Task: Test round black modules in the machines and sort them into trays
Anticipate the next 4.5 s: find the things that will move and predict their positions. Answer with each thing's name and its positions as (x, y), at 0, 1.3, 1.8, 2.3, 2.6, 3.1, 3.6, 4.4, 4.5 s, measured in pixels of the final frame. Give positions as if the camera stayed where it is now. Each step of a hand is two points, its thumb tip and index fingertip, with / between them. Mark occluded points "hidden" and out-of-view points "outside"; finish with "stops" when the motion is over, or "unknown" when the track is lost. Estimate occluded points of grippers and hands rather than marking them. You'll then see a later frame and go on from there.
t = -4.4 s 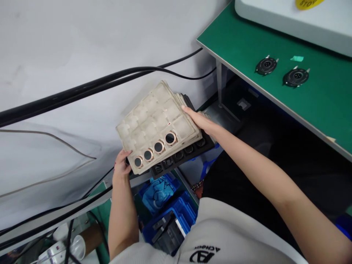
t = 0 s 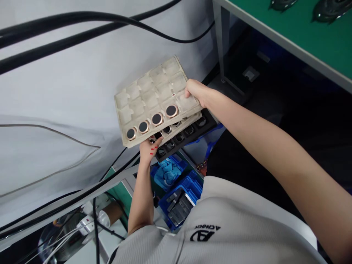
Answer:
beige tray with rose-gold watch modules: hidden (161, 107) (160, 109) (142, 105) (140, 104) (140, 108) (151, 109) hidden hidden
beige tray with silver watch modules: (177, 126) hidden hidden (171, 111) (171, 106) (219, 100) (244, 124) (167, 106) (165, 104)
round black watch module with silver rim: hidden (137, 149) (137, 145) (125, 149) (122, 150) (126, 149) (133, 143) hidden hidden
left hand: (162, 138)/(155, 137) (139, 140)/(136, 144) (136, 135)/(138, 140) (122, 138)/(126, 145) (120, 138)/(121, 146) (122, 137)/(125, 142) (131, 134)/(134, 138) (141, 131)/(144, 134) (141, 132)/(144, 136)

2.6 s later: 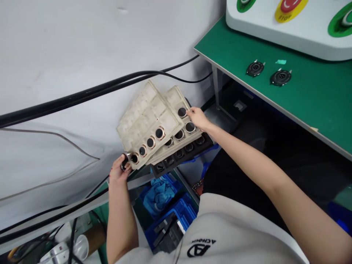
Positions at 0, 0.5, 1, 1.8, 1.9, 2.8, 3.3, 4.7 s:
beige tray with rose-gold watch modules: (149, 123) (147, 126) (156, 127) hidden hidden hidden hidden hidden
beige tray with silver watch modules: (175, 126) (215, 125) (236, 145) (172, 126) (170, 125) (167, 130) (168, 125) (168, 125)
round black watch module with silver rim: (124, 164) (127, 163) (135, 158) hidden hidden hidden hidden (171, 141)
round black watch module with silver rim: hidden hidden hidden hidden hidden (145, 141) (132, 138) (173, 136)
left hand: (125, 151)/(124, 160) (126, 151)/(128, 156) (134, 148)/(137, 153) (144, 146)/(147, 150) (144, 148)/(146, 152) (150, 141)/(145, 143) (135, 136)/(131, 140) (175, 137)/(174, 136)
right hand: (186, 111)/(186, 115) (243, 117)/(242, 119) (273, 142)/(274, 143) (198, 109)/(199, 115) (194, 108)/(194, 113) (186, 116)/(190, 115) (171, 124)/(169, 124) (191, 127)/(182, 130)

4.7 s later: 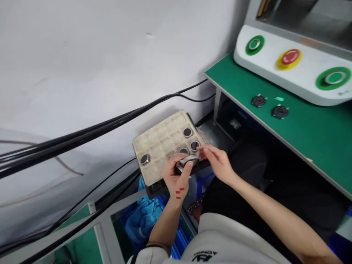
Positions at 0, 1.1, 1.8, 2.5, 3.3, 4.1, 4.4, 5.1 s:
round black watch module with silver rim: (186, 164) outside outside outside outside outside outside outside
round black watch module with silver rim: (190, 159) outside outside stops
left hand: (191, 159)/(188, 158) outside outside outside outside outside outside outside
right hand: (204, 149)/(193, 150) outside outside outside outside outside outside outside

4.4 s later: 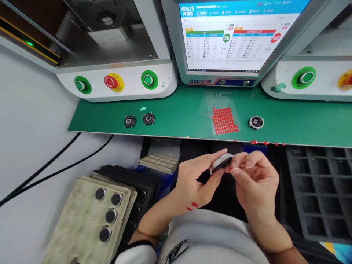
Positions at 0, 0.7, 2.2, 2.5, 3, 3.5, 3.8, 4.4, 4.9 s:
round black watch module with silver rim: (222, 163) (209, 152) (212, 156) (214, 153) (232, 165) (230, 171) (230, 170) (226, 166) (212, 156)
left hand: (223, 170)/(232, 152) (215, 154)/(213, 151) (214, 170)/(213, 144) (217, 164)/(216, 140) (234, 178)/(242, 150) (234, 189)/(241, 157) (232, 185)/(241, 156) (227, 183)/(231, 150) (213, 153)/(220, 157)
right hand: (229, 169)/(245, 168) (222, 171)/(237, 173) (262, 153)/(272, 161) (272, 145)/(279, 153) (247, 171)/(268, 176) (239, 179)/(259, 178) (237, 179)/(257, 175) (236, 170)/(241, 160) (235, 159)/(239, 154)

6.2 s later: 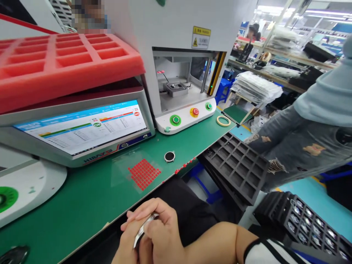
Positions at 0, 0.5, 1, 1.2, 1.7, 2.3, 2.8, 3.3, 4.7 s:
round black watch module with silver rim: (144, 229) (150, 221) (151, 228) (148, 227) (129, 252) outside (134, 246) (114, 198) (111, 200)
right hand: (143, 231)/(140, 222) (148, 224)/(145, 215) (149, 226)/(144, 223) (149, 221)/(144, 221) (132, 263)/(128, 241) outside/(140, 254) outside/(152, 238) (149, 200)/(151, 198) (170, 162)/(170, 145)

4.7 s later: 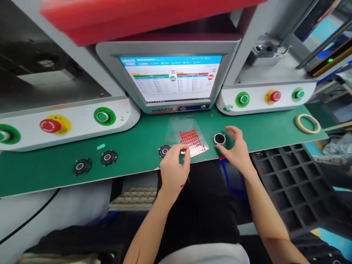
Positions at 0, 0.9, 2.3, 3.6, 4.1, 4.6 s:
round black watch module with silver rim: (219, 139) (205, 180) (201, 194) (184, 190) (193, 194) (201, 195)
left hand: (185, 149)/(187, 149) (206, 185)/(203, 181) (204, 207)/(202, 188) (179, 194)/(187, 193) (192, 203)/(196, 192) (198, 202)/(205, 196)
right hand: (219, 144)/(227, 127) (215, 185)/(204, 154) (205, 210)/(222, 202) (200, 189)/(203, 187) (187, 199)/(180, 190) (197, 190)/(189, 193)

